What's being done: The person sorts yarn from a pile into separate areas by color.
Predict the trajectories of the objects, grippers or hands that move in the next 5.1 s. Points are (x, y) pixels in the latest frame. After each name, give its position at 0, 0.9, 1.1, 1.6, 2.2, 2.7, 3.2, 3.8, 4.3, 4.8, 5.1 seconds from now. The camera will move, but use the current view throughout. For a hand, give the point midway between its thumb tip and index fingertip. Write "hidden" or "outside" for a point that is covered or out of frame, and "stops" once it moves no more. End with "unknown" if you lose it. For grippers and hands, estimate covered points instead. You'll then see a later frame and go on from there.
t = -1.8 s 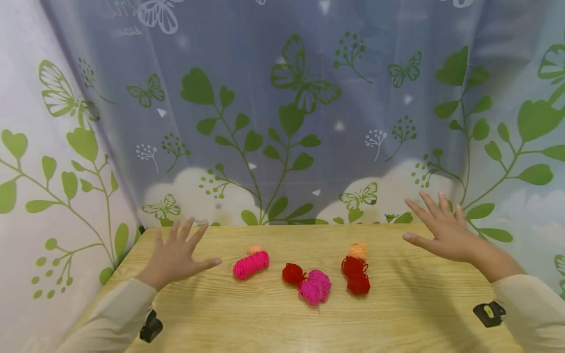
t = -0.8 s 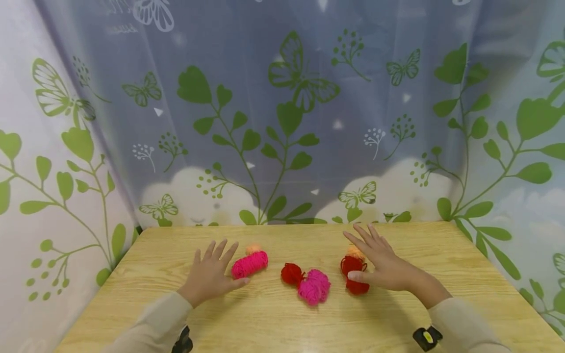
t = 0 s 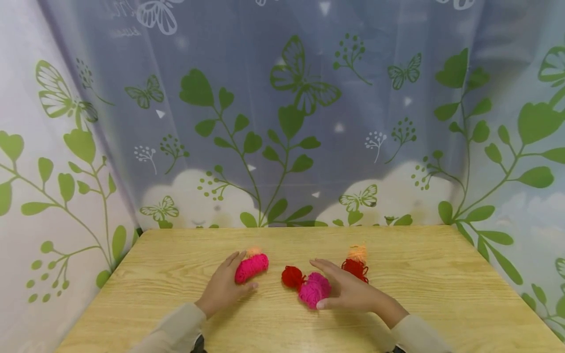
hot pink yarn skein: (252, 268) (251, 267) (252, 267) (250, 269) (245, 276) (247, 288) (250, 301) stops
magenta yarn ball: (314, 290) (312, 292) (312, 292) (313, 293) (313, 292) (312, 293) (312, 293) (312, 294) (313, 293) (316, 294) (310, 301)
left hand: (254, 263) (251, 264) (251, 264) (249, 266) (244, 273) (245, 284) (249, 297) stops
right hand: (311, 276) (309, 283) (309, 285) (311, 286) (310, 286) (311, 286) (310, 286) (311, 286) (311, 285) (316, 286) (309, 293)

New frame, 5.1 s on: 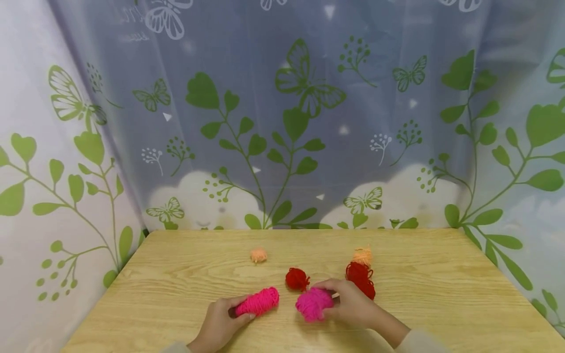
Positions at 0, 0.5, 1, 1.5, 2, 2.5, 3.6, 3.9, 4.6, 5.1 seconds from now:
magenta yarn ball: (314, 304) (291, 315) (276, 322) stops
left hand: (256, 300) (256, 300) (257, 300) (257, 299) (258, 300) (258, 298) (255, 248) (257, 245) (262, 248) (263, 249)
right hand: (313, 296) (292, 304) (279, 311) stops

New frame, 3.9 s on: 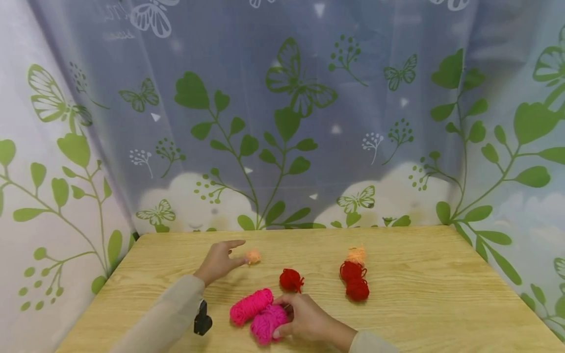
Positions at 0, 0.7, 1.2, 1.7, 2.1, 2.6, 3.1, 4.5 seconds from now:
right hand: (273, 313) (273, 313) (273, 313) (271, 310) (273, 296) (300, 255) (337, 235) (352, 251)

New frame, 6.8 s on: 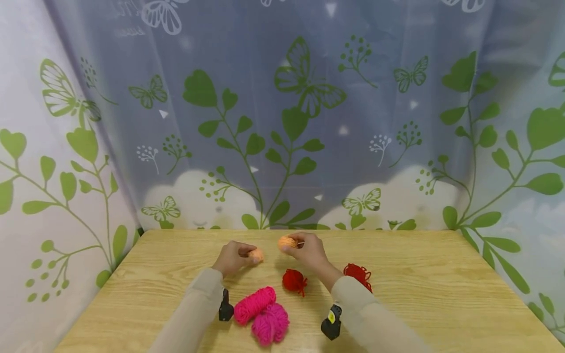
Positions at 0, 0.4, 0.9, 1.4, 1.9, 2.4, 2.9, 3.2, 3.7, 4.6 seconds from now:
larger orange yarn ball: (287, 243) (278, 246) (273, 250) (274, 254) stops
right hand: (285, 239) (277, 241) (274, 245) (274, 249) (273, 249) (272, 250) (276, 244) (282, 242) (303, 244) (346, 259)

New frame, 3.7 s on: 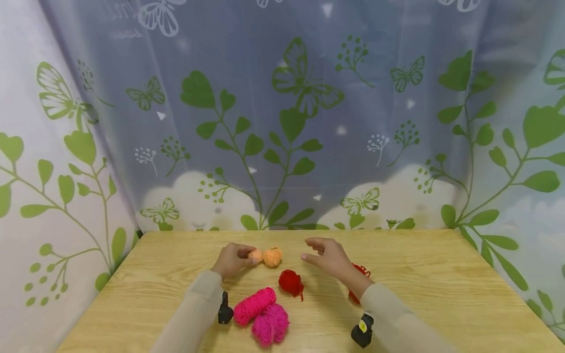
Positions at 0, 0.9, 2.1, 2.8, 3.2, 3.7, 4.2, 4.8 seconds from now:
left hand: (258, 251) (259, 251) (259, 251) (261, 247) (277, 242) (294, 264) (297, 277) (299, 279)
right hand: (302, 244) (345, 259) (351, 275) stops

